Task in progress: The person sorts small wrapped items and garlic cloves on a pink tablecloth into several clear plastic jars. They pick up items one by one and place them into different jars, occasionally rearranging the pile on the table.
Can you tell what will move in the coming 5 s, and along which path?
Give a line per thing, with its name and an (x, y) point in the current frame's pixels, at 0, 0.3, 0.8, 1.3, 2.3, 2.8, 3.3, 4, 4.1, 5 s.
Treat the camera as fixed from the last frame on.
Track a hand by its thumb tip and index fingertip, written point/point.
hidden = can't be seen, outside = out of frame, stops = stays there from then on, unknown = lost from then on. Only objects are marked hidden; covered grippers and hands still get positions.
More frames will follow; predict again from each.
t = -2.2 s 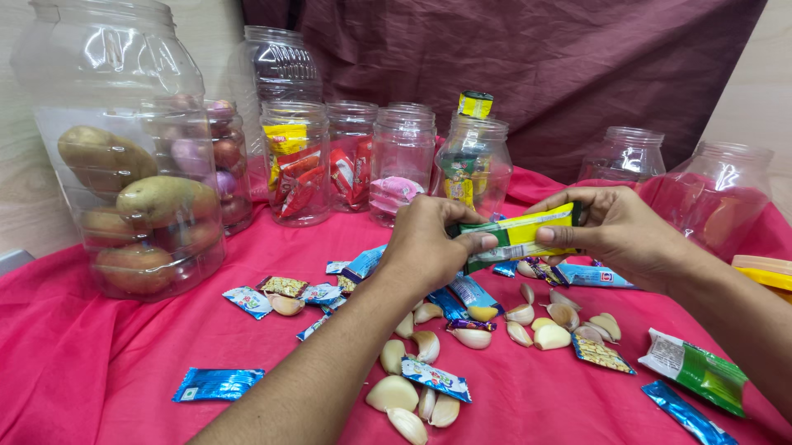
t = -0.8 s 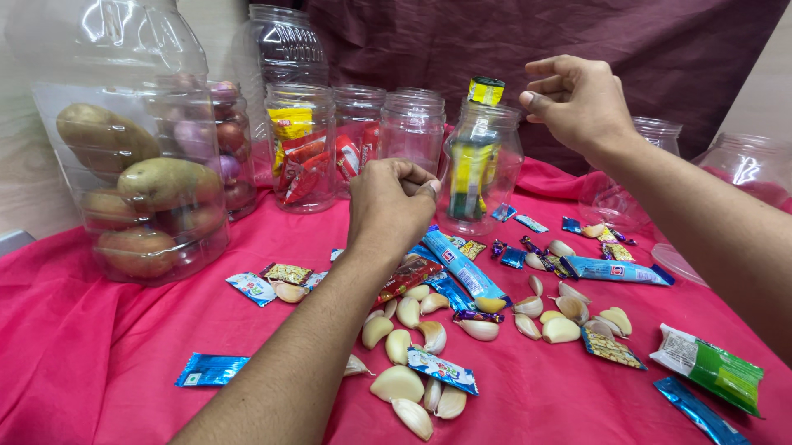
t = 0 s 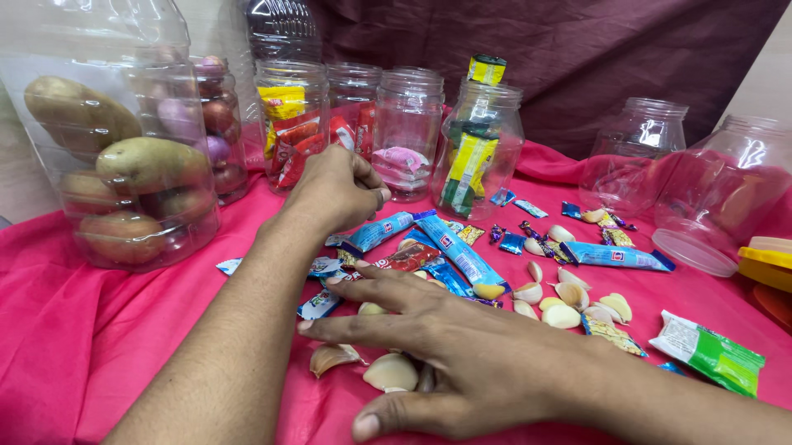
yellow and green snack packet: (467, 172) (467, 172) (467, 172) (467, 172) (467, 172) (467, 172) (467, 172) (467, 172) (468, 159) (561, 144)
green and white snack packet: (709, 352) (709, 352) (726, 363) (741, 373) (486, 209) (439, 93) (416, 62) (402, 144) stops
clear plastic jar with yellow-green packets: (478, 153) (478, 153) (478, 153) (478, 153) (478, 153) (478, 153) (478, 153) (480, 136) (480, 133) (559, 133)
red Premio wafer bar: (405, 260) (405, 260) (430, 262) hidden hidden (421, 251) stops
pile of garlic cloves and candies: (464, 319) (474, 317) (479, 319) (487, 311) stops
left hand: (385, 197)/(378, 196) (394, 202)/(387, 198) (442, 229)/(433, 222) (499, 267)/(497, 256) (497, 212)/(484, 198) (418, 160)/(381, 132) (373, 196)/(368, 181) (393, 233)/(386, 201) (392, 231)/(385, 201) (399, 238)/(393, 215)
right hand: (367, 437)/(316, 338) (354, 361)/(327, 323) (500, 288)/(470, 256) (693, 382)/(668, 318) (493, 193)/(484, 188) (458, 98)/(458, 77) (426, 64)/(427, 41) (476, 203)/(485, 195) (464, 198)/(464, 179) (521, 178)/(513, 169)

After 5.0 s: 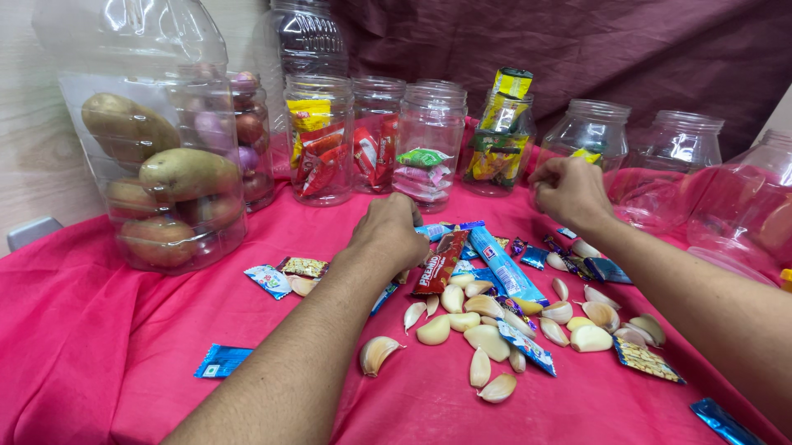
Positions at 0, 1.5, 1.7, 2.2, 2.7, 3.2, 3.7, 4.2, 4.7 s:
clear plastic jar with yellow-green packets: (584, 148) (610, 145) stops
clear plastic jar: (665, 171) (665, 171) (665, 171) (665, 171) (673, 164) (551, 150) (525, 155) (537, 144) (537, 144)
light blue wafer bar: (431, 232) (431, 232) (431, 232) (434, 232) (439, 230) (437, 193) (464, 172) (514, 127) (568, 76)
left hand: (419, 249)/(414, 226) (427, 247)/(417, 228) (426, 247)/(417, 226) (429, 244)/(417, 225) (430, 238)/(424, 220) (421, 190)/(417, 189) (462, 184)/(462, 194) (463, 168)/(457, 171) (465, 270)/(427, 241)
right hand: (542, 192)/(534, 183) (562, 202)/(602, 212) (569, 207)/(606, 219) (550, 192)/(566, 204) (679, 146)/(693, 129) (568, 113)/(572, 94) (534, 121)/(534, 86) (541, 106)/(536, 104) (580, 59)/(604, 39)

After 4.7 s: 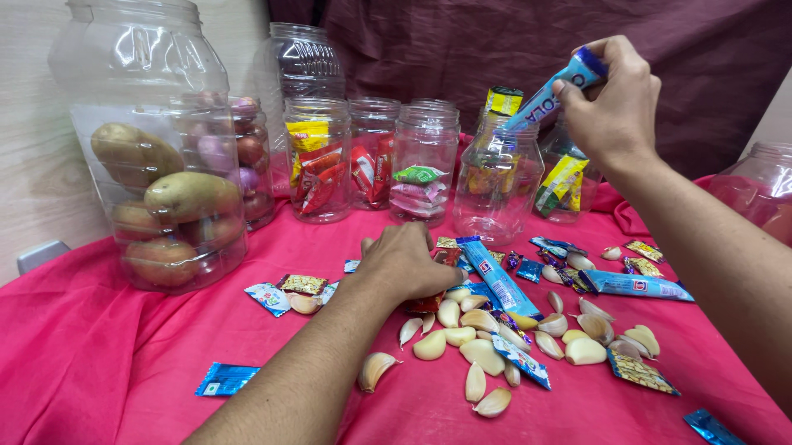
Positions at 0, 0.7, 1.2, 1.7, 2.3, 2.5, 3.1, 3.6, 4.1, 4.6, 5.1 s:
light blue wafer bar: (548, 98) (523, 143) (495, 195) stops
red Premio wafer bar: (433, 279) (463, 201) (477, 168) (559, 84) (483, 175) (483, 175) hidden hidden hidden hidden hidden
light blue wafer bar: (497, 278) (497, 278) (497, 278) (497, 278) (506, 284) (508, 292) (505, 234) (496, 206) (563, 62) (533, 107) (478, 167)
left hand: (457, 283)/(421, 254) (484, 220)/(479, 174) (464, 187)/(460, 178) (478, 269)/(471, 227) (488, 267)/(472, 226) (475, 254)/(466, 235) (458, 191)/(460, 189) (484, 190)/(451, 155) (459, 199)/(462, 211) (436, 212)/(431, 216) (431, 240)/(429, 231)
right hand: (561, 80)/(582, 62) (493, 183)/(486, 192) (520, 144)/(517, 137) (598, 76)/(603, 67) (568, 98)/(567, 83) (559, 107)/(554, 92) (491, 185)/(484, 178) (495, 173)/(481, 165) (605, 49)/(610, 45) (553, 95)/(563, 89) (563, 118)/(565, 115)

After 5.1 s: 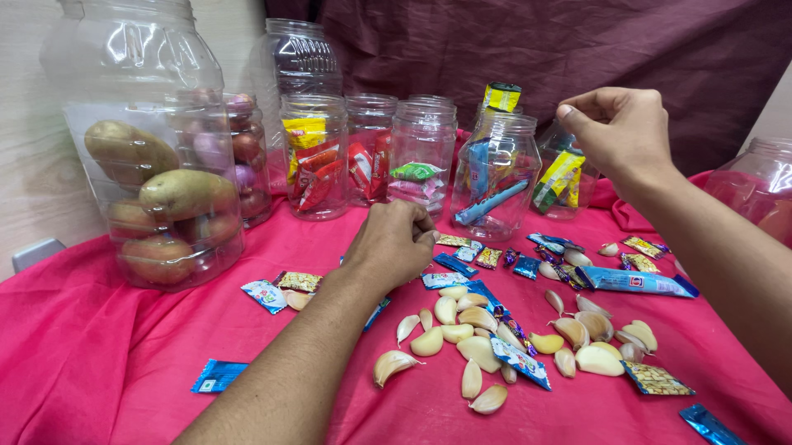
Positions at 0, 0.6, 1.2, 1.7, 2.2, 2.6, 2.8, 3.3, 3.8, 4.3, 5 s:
light blue wafer bar: (635, 282) (635, 282) (635, 282) (635, 282) (635, 282) (635, 282) (623, 273) (602, 259) (500, 194) (534, 137) (491, 155)
shiny blue sachet: (219, 377) (241, 373) (261, 369) (390, 376) (354, 338) (452, 313) stops
pile of garlic cloves and candies: (501, 335) (488, 329) (499, 309) (487, 292) (513, 297) (531, 303) (539, 308) stops
left hand: (431, 239)/(429, 229) (397, 191)/(397, 196) (357, 308)/(302, 250) (451, 291)/(403, 247) (351, 225)/(328, 233) (361, 268)/(328, 244) (410, 234)/(371, 224) (503, 223)/(495, 224) (495, 219)/(486, 210) (445, 184)/(453, 204) (425, 196)/(432, 212)
right hand: (565, 114)/(568, 111) (454, 348)/(433, 318) (460, 340)/(428, 315) (483, 284)/(473, 268) (346, 313)/(355, 268) (438, 277)/(438, 247) (524, 239)/(524, 219) (585, 279)/(598, 255) (533, 164)/(530, 172) (587, 110)/(586, 115) (539, 81)/(541, 71)

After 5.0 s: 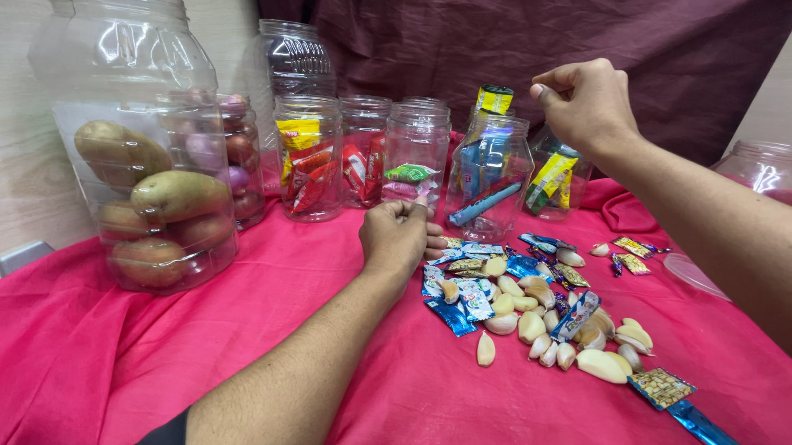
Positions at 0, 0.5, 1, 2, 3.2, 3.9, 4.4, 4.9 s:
clear plastic jar: (489, 179) (489, 179) (489, 179) (489, 179) (493, 176) (567, 188) (629, 192) (650, 180)
light blue wafer bar: (485, 204) (485, 204) (485, 204) (485, 204) (485, 204) (543, 220) (611, 220) (647, 204)
light blue wafer bar: (490, 155) (490, 155) (490, 155) (490, 155) (490, 155) (559, 169) (619, 176) (640, 167)
shiny blue sachet: (702, 424) (702, 424) (702, 437) (621, 368) stops
gold patterned sachet: (662, 386) (662, 386) (657, 385) (590, 340) stops
left hand: (423, 200)/(430, 216) (470, 223)/(460, 233) (513, 283)/(487, 252) (511, 288)/(485, 265) (496, 272)/(475, 260) (493, 276)/(473, 264) (491, 275)/(472, 264) (504, 269)/(488, 266)
right hand: (535, 87)/(537, 78) (622, 313)/(609, 298) (652, 423)/(637, 354) (575, 233)/(587, 250) (482, 198)/(561, 150) (534, 196)/(634, 153) (606, 210)/(708, 162) (592, 239)/(597, 203)

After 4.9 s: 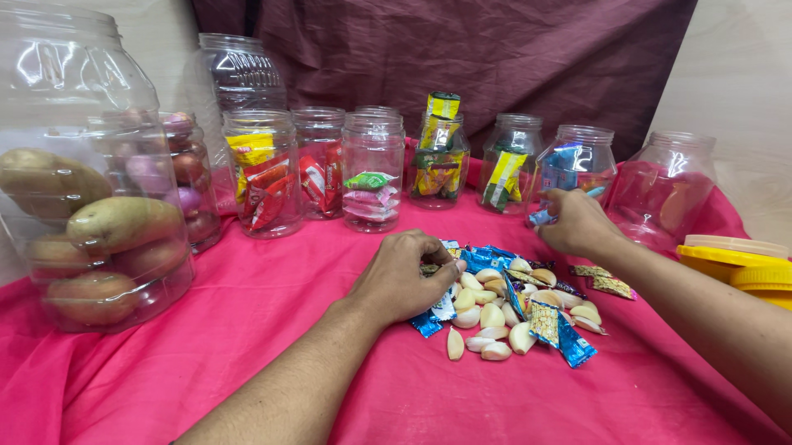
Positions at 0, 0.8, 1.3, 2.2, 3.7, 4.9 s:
clear plastic jar: (660, 192) (662, 189) (656, 190) (490, 187) (494, 182) (494, 182)
small blue candy packet: (484, 258) (484, 258) (484, 258) (484, 258) (489, 225) (483, 226)
left hand: (461, 267)/(446, 265) (465, 260)/(450, 260) (462, 262)/(451, 261) (430, 249)/(425, 244) (481, 246)/(469, 233) (427, 259)/(440, 240)
right hand: (540, 230)/(541, 197) (625, 162)/(633, 127) (662, 159)/(670, 153) (501, 143)/(501, 132) (499, 235)/(495, 223) (534, 119)/(528, 111)

